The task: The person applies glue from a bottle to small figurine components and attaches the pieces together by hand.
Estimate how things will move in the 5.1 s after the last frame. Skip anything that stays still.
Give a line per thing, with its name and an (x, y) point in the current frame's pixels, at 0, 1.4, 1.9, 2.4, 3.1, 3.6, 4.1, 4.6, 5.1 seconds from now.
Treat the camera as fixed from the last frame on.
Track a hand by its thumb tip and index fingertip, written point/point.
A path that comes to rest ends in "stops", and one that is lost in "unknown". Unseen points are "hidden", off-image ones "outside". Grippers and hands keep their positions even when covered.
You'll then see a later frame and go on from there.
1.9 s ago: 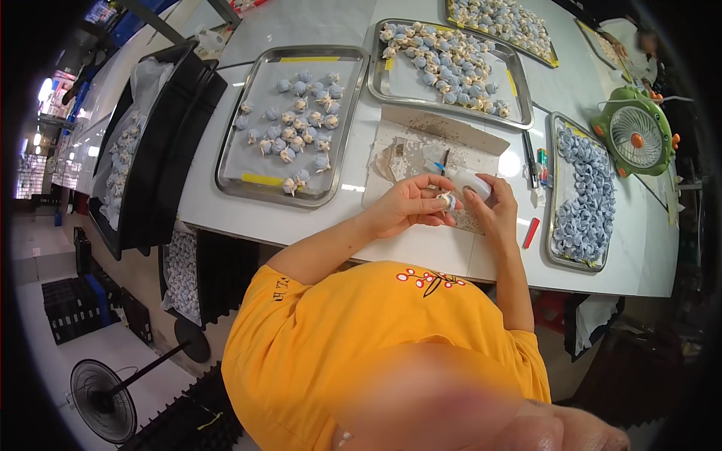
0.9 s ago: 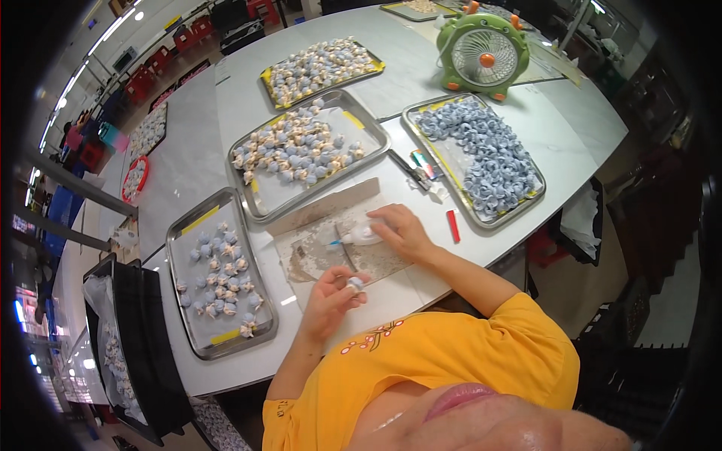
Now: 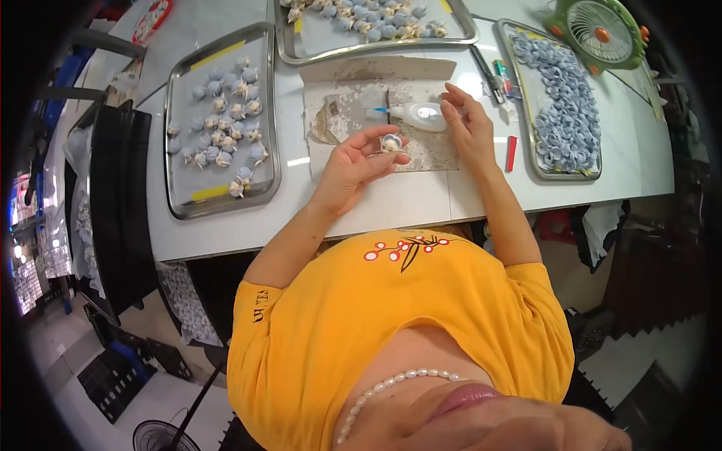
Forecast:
white glue bottle with blue nozzle: (422, 115) (464, 173) (460, 168) (462, 166) (445, 117) (426, 103) stops
small blue and cream figurine head: (390, 143) (395, 166) (393, 163) (392, 161) (384, 169) (389, 173) (389, 170) (403, 158) (398, 166)
small blue hair piece: hidden hidden hidden hidden hidden hidden hidden (463, 147) (402, 165)
left hand: (390, 157)/(394, 131) (401, 179)/(395, 156) (400, 176)/(394, 153) (399, 170)/(393, 152) (370, 163)/(389, 158) (377, 169)/(393, 162) (380, 169)/(393, 159) (399, 167)/(404, 147) (395, 171)/(401, 150)
right hand: (442, 107)/(447, 88) (453, 177)/(473, 161) (449, 173)/(468, 160) (451, 171)/(471, 160) (446, 112)/(450, 110) (530, 68)/(533, 59) (531, 78)/(531, 71) (464, 156)/(464, 136) (411, 179)/(412, 162)

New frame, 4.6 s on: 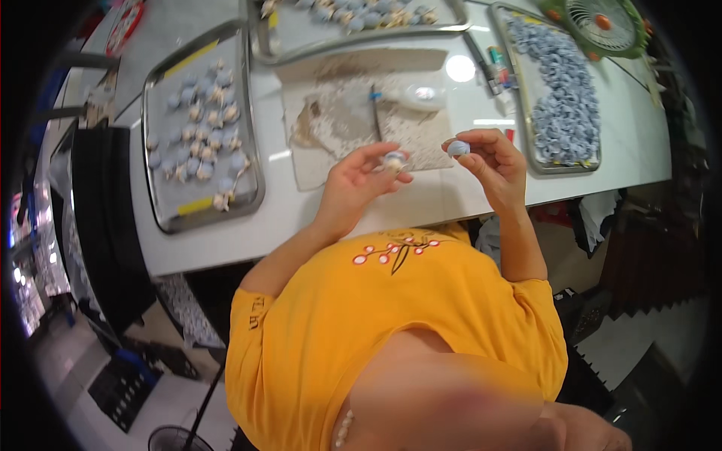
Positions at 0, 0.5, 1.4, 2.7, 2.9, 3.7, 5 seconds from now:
white glue bottle with blue nozzle: (417, 98) (417, 98) (417, 98) (417, 98) (417, 98) (423, 101) (478, 173)
small blue and cream figurine head: (394, 161) (387, 171) (401, 185) (402, 186) (291, 164) hidden (187, 201)
small blue hair piece: (458, 148) (393, 170) (400, 184) (403, 183) (294, 159) hidden hidden
left hand: (390, 172)/(394, 148) (385, 177)/(391, 153) (395, 200)/(405, 170) (402, 200)/(405, 171) (306, 171)/(292, 149) (321, 29)/(324, 11) (401, 185)/(394, 158)
right hand: (459, 157)/(459, 136) (403, 184)/(403, 167) (406, 213)/(391, 159) (415, 197)/(399, 155) (421, 177)/(413, 128) (434, 111)/(447, 80) (471, 178)/(487, 160)

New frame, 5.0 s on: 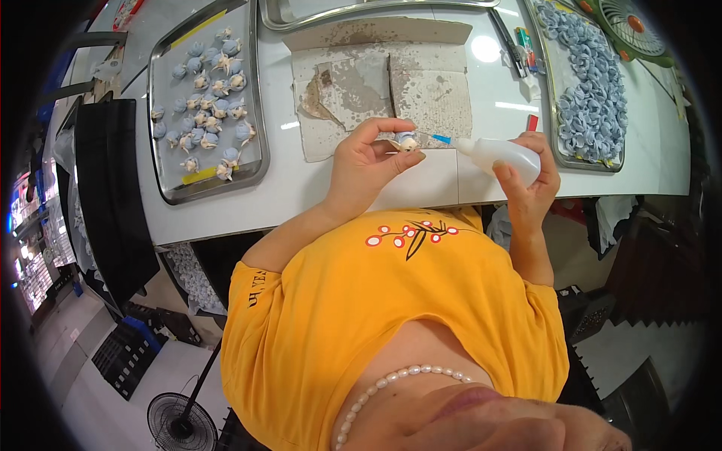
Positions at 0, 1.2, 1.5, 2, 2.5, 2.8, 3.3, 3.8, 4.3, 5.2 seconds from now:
white glue bottle with blue nozzle: (501, 157) (485, 157) (498, 144) (435, 81) stops
small blue and cream figurine head: (406, 142) (401, 140) (397, 135) (398, 156) (411, 156) (403, 135) (405, 141) (407, 146) (418, 159) (403, 186)
small blue hair piece: hidden hidden hidden hidden (551, 30) (511, 79) (413, 146) (409, 145) (416, 159) (405, 185)
left hand: (416, 159)/(411, 130) (412, 155)/(406, 127) (404, 146)/(402, 125) (380, 156)/(406, 145) (400, 161)/(412, 144) (402, 146)/(405, 121) (407, 157)/(409, 122) (406, 155)/(414, 131) (410, 175)/(422, 143) (399, 188)/(411, 167)
right hand: (492, 160)/(512, 143) (472, 161)/(495, 149) (487, 145)/(505, 132) (508, 71)/(512, 61) (548, 37)/(551, 23) (508, 84)/(506, 67) (425, 162)/(428, 143) (424, 156)/(427, 152) (429, 166)/(431, 122) (417, 208)/(403, 144)

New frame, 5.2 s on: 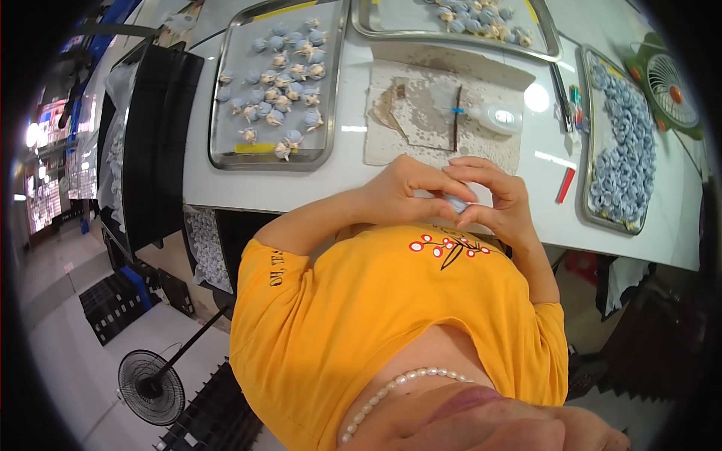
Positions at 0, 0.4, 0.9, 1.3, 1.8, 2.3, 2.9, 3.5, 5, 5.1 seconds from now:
white glue bottle with blue nozzle: (495, 118) (495, 118) (495, 118) (494, 122) (539, 175) (529, 195) (529, 192) (520, 142) (496, 111) (496, 111)
small blue and cream figurine head: (455, 203) (288, 120) (294, 114) (299, 109) stops
small blue hair piece: (455, 203) (287, 118) hidden hidden hidden hidden hidden hidden hidden hidden
small blue and cream figurine head: hidden hidden (441, 17) (403, 98) (462, 158) (455, 165) (455, 163) (450, 164) (465, 154) (464, 156)
left hand: (448, 205)/(464, 189) (308, 111)/(297, 101) (434, 10)/(445, 5) (397, 101)/(405, 75) (462, 172)/(463, 149) (461, 182)/(458, 153) (460, 177)/(454, 151) (451, 174)/(448, 152) (466, 179)/(466, 140) (466, 179)/(467, 142)
right hand: (460, 227)/(460, 166) (506, 159)/(510, 139) (528, 139)/(531, 127) (496, 130)/(505, 106) (534, 177)/(544, 169) (514, 195)/(537, 187) (514, 191)/(536, 186) (520, 141)/(528, 138) (493, 176)/(476, 157) (491, 176)/(474, 157)

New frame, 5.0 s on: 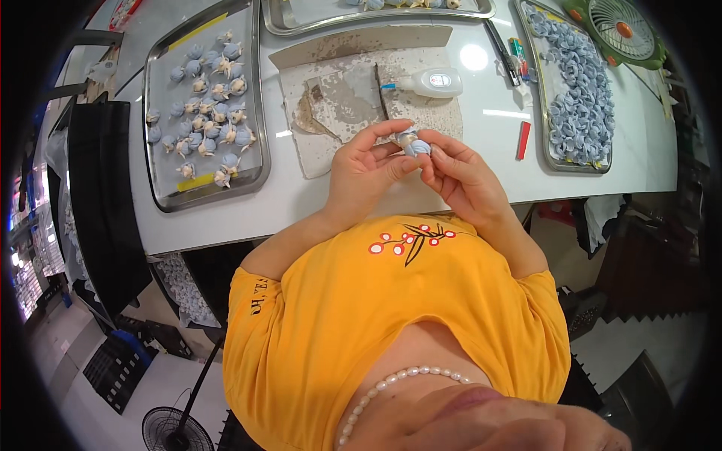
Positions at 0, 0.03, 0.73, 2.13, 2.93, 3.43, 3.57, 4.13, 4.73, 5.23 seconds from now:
white glue bottle with blue nozzle: (432, 83) (432, 83) (432, 83) (432, 83) (432, 83) (432, 83) (432, 83) (432, 83) (444, 100) (496, 143)
small blue and cream figurine head: (407, 138) (406, 139) (418, 147) (427, 154) (424, 154) (215, 157) stops
small blue hair piece: (419, 148) (417, 149) (419, 151) (423, 153) (420, 153) (217, 156) hidden hidden hidden hidden
small blue and cream figurine head: hidden hidden hidden hidden hidden hidden hidden outside (396, 146) (405, 138)
left hand: (413, 163)/(406, 122) (413, 164)/(407, 123) (418, 165)/(421, 134) (418, 168)/(425, 136) (421, 167)/(428, 140) (237, 146)/(219, 143) (237, 97)/(225, 91) outside (392, 148)/(399, 133) (410, 153)/(407, 126)
right hand: (442, 153)/(420, 136) (440, 153)/(418, 137) (432, 159)/(435, 146) (427, 170)/(414, 136) (430, 174)/(413, 131) (438, 141)/(432, 112) (449, 124)/(445, 104) (455, 96)/(458, 75) (439, 119)/(451, 103) (495, 143)/(497, 132)

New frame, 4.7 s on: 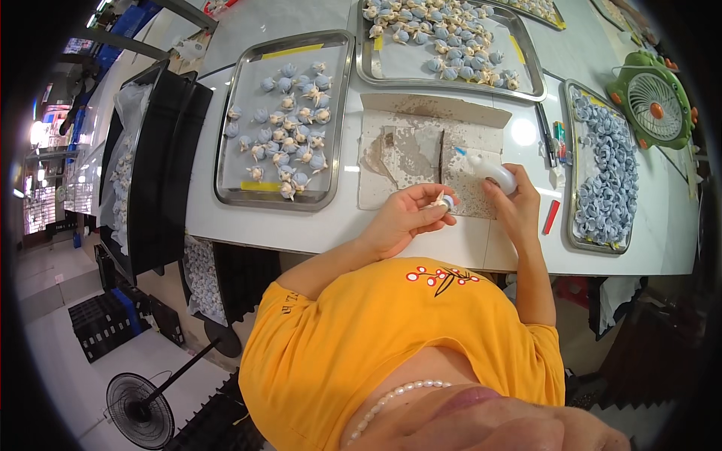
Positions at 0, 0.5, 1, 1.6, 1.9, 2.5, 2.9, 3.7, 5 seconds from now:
white glue bottle with blue nozzle: (492, 171) (527, 215) (520, 232) (514, 226) (516, 227) (525, 198) (497, 168) stops
small blue and cream figurine head: (446, 203) (454, 197) (451, 204) (449, 203) (449, 202) (445, 198) (444, 206) (459, 207) (466, 215)
small blue hair piece: hidden hidden hidden hidden hidden hidden hidden (535, 188) (468, 213)
left hand: (443, 204)/(450, 192) (457, 211)/(458, 188) (456, 220)/(453, 193) (454, 217)/(450, 192) (454, 213)/(449, 192) (447, 204)/(445, 188) (440, 217)/(443, 194) (458, 214)/(465, 196) (462, 213)/(472, 200)
right hand: (484, 188)/(497, 174) (527, 214)/(530, 206) (510, 229)/(530, 219) (500, 225)/(521, 217) (503, 225)/(524, 218) (516, 197)/(530, 190) (566, 153)/(566, 143) (540, 187)/(538, 180) (473, 223)/(486, 217)

